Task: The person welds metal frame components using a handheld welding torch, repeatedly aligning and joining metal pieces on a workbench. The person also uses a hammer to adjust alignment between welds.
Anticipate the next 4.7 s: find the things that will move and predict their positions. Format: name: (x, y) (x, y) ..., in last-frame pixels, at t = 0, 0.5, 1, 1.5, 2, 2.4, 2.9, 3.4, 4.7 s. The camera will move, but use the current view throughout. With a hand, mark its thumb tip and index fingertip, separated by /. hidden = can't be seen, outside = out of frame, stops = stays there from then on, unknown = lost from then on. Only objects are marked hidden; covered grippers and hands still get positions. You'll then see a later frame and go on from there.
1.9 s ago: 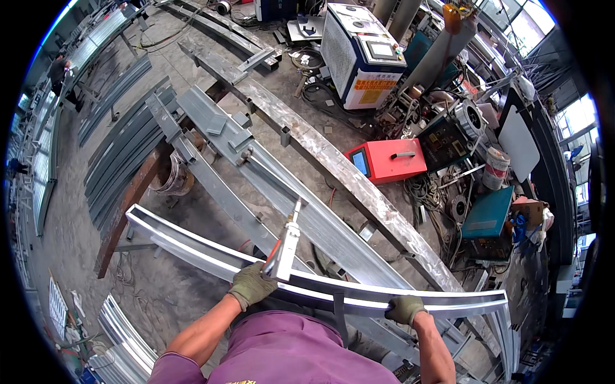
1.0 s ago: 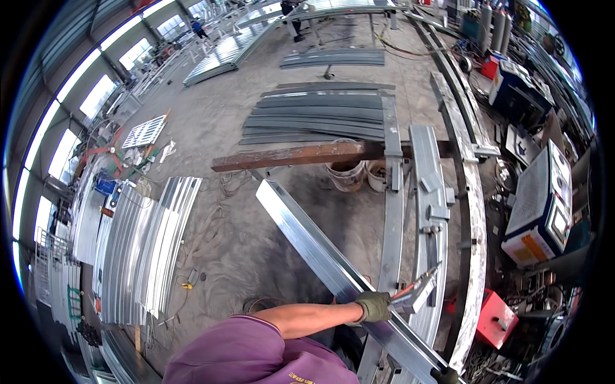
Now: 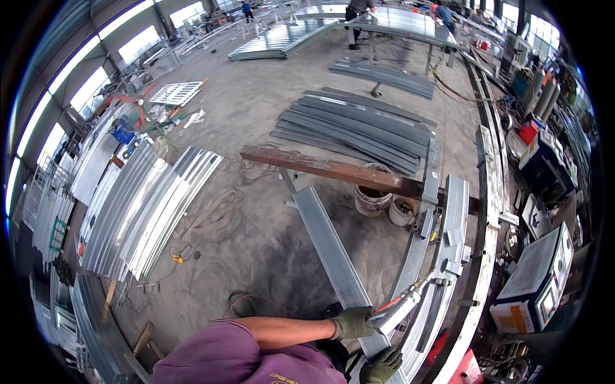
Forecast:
long rectangular metal frame: (357, 307) (357, 297) (360, 293) (352, 291) (333, 265) (325, 253) (325, 250) (323, 254) (331, 247)
silver handheld welding torch: (401, 310) (366, 286) (342, 253) (352, 255) (360, 246) (352, 239) (333, 240) (331, 244) (343, 264)
left hand: (372, 328)/(371, 318) (353, 314)/(349, 306) (331, 279)/(329, 273) (342, 275)/(339, 274) (351, 277)/(353, 277) (326, 272)/(330, 254) (303, 229)/(292, 205) (308, 219)/(301, 203) (303, 222)/(300, 207)
right hand: (374, 357)/(393, 348) (382, 366)/(403, 344) (407, 372)/(409, 368) (395, 352)/(399, 349) (333, 260)/(340, 256) (332, 253)/(339, 244) (321, 251)/(323, 245) (315, 255)/(323, 251) (327, 268)/(333, 262)

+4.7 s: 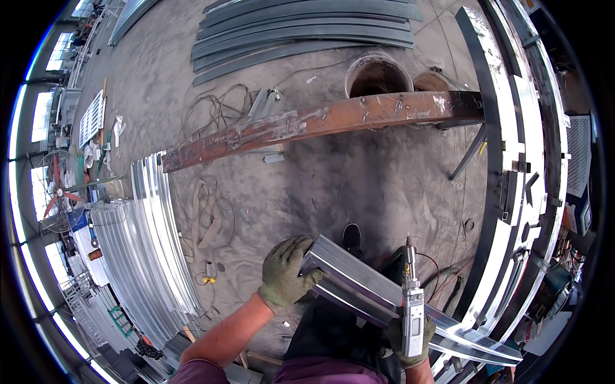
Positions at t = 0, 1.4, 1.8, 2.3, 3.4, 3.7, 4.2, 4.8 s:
long rectangular metal frame: (394, 307) (416, 289) (420, 285) (417, 289) (402, 299) (415, 317) stops
silver handheld welding torch: (413, 309) (436, 287) (432, 285) (409, 297) (416, 308) (409, 304) (384, 280) (434, 296)
left hand: (329, 274)/(308, 240) (385, 268)/(352, 255) (387, 259)/(363, 246) (384, 262)/(367, 248) (368, 291)/(359, 274) (391, 362)/(400, 331) (389, 327)/(384, 313) (438, 339)/(428, 311)
right hand: (394, 323)/(400, 314) (418, 307)/(421, 303) (415, 308)/(418, 300) (400, 319)/(399, 312) (389, 333)/(398, 321) (382, 331)/(392, 317) (476, 301)/(485, 284) (412, 330)/(419, 314)

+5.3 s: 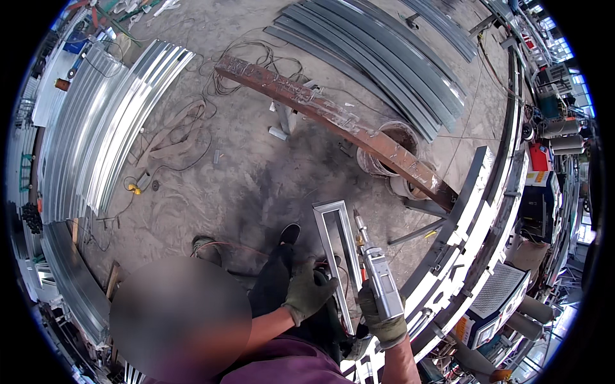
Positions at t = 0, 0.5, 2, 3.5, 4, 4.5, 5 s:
silver handheld welding torch: (379, 274) (352, 278) (345, 277) (364, 265) (385, 304) (392, 308) (401, 305)
metal hammer: (423, 319) (423, 319) (423, 319) hidden hidden (415, 200) (337, 185)
left hand: (336, 284)/(323, 268) (348, 275)/(338, 257) (344, 268)/(342, 258) (349, 310)/(346, 294) (350, 307)/(348, 294) (351, 305)/(351, 295) (358, 307)/(358, 296)
right hand: (357, 298)/(362, 288) (336, 300)/(339, 291) (328, 302)/(334, 288) (393, 309)/(409, 293) (421, 328)/(422, 330) (429, 212)/(425, 189) (352, 190)/(346, 176)

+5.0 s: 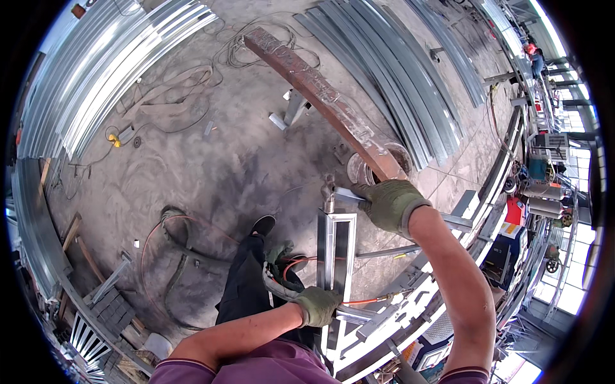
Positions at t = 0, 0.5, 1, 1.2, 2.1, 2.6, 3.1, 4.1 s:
long rectangular metal frame: (336, 288) (336, 288) (336, 288) (336, 288) (336, 288) (336, 288) (336, 288) (349, 314)
silver handheld welding torch: (375, 320) (370, 320) (322, 268) (282, 239) (277, 202) (347, 274) (381, 293) (356, 292)
metal hammer: (356, 197) (405, 180) (434, 285) (387, 294) (372, 320) (368, 339) (376, 348) (376, 348)
left hand: (334, 315)/(334, 304) (324, 317)/(333, 299) (302, 305)/(304, 274) (271, 280)/(275, 265) (264, 244)/(262, 235) (338, 320)/(330, 307) (346, 326)/(357, 293) (308, 282)/(328, 261)
right hand: (365, 204)/(359, 189) (417, 207)/(415, 195) (427, 294)/(417, 290) (377, 301)/(369, 300) (362, 325)/(365, 324) (360, 346)/(360, 344) (359, 336)/(367, 322) (337, 299)/(346, 291)

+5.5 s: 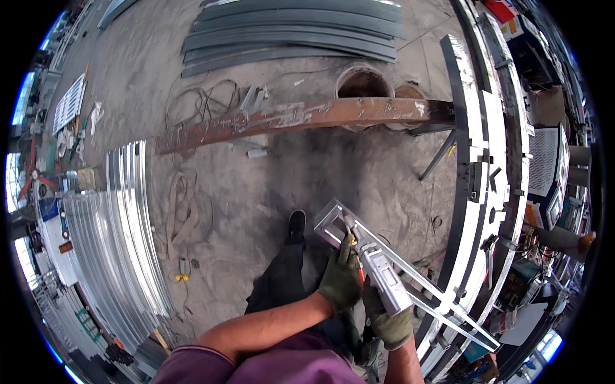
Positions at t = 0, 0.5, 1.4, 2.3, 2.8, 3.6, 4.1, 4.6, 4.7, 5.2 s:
long rectangular metal frame: (404, 278) (400, 287) (421, 285) (420, 277) (412, 276) (407, 276) (401, 271) (395, 271) stops
silver handheld welding torch: (380, 272) (408, 266) (390, 290) (397, 297) (397, 292) (431, 259) (417, 241) (423, 241) (425, 242) (422, 246)
left hand: (365, 275)/(362, 255) (376, 277)/(373, 252) (363, 226)/(361, 227) (369, 218)/(367, 225) (367, 226)/(367, 229) (378, 243)/(368, 231) (361, 253)/(360, 251) (343, 276)/(350, 269) stops
right hand: (363, 294)/(369, 280) (392, 284)/(391, 279) (371, 310)/(378, 297) (378, 314)/(384, 306) (379, 310)/(383, 302) (411, 280)/(413, 268) (404, 264)/(406, 256) (411, 260)/(414, 251) (412, 258)/(415, 249) (409, 262)/(411, 254)

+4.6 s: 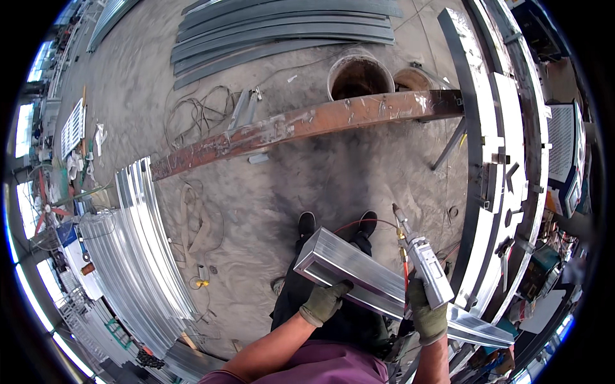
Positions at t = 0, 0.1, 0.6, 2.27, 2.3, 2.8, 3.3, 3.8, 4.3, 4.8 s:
long rectangular metal frame: (394, 293) (390, 294) (387, 296) (411, 303) (412, 304) (413, 301) (411, 305) (414, 296) stops
silver handheld welding torch: (425, 264) (427, 265) (424, 267) (376, 299) (377, 299) (369, 302) (402, 289) (440, 219) (455, 219) (450, 231)
left hand: (343, 293)/(350, 286) (342, 296)/(349, 289) (339, 295)/(348, 293) (357, 263)/(357, 256) (356, 262)/(358, 256) (358, 261)/(357, 253) (357, 270)/(351, 265) (360, 263)/(358, 259) (359, 261)/(355, 251) (358, 257)/(355, 251)
right hand: (410, 285)/(414, 274) (411, 283)/(415, 272) (409, 285)/(412, 275) (360, 322)/(364, 310) (360, 323)/(364, 310) (354, 327)/(358, 314) (384, 308)/(387, 298) (428, 239)/(433, 230) (439, 241)/(447, 242) (442, 247)/(454, 241)

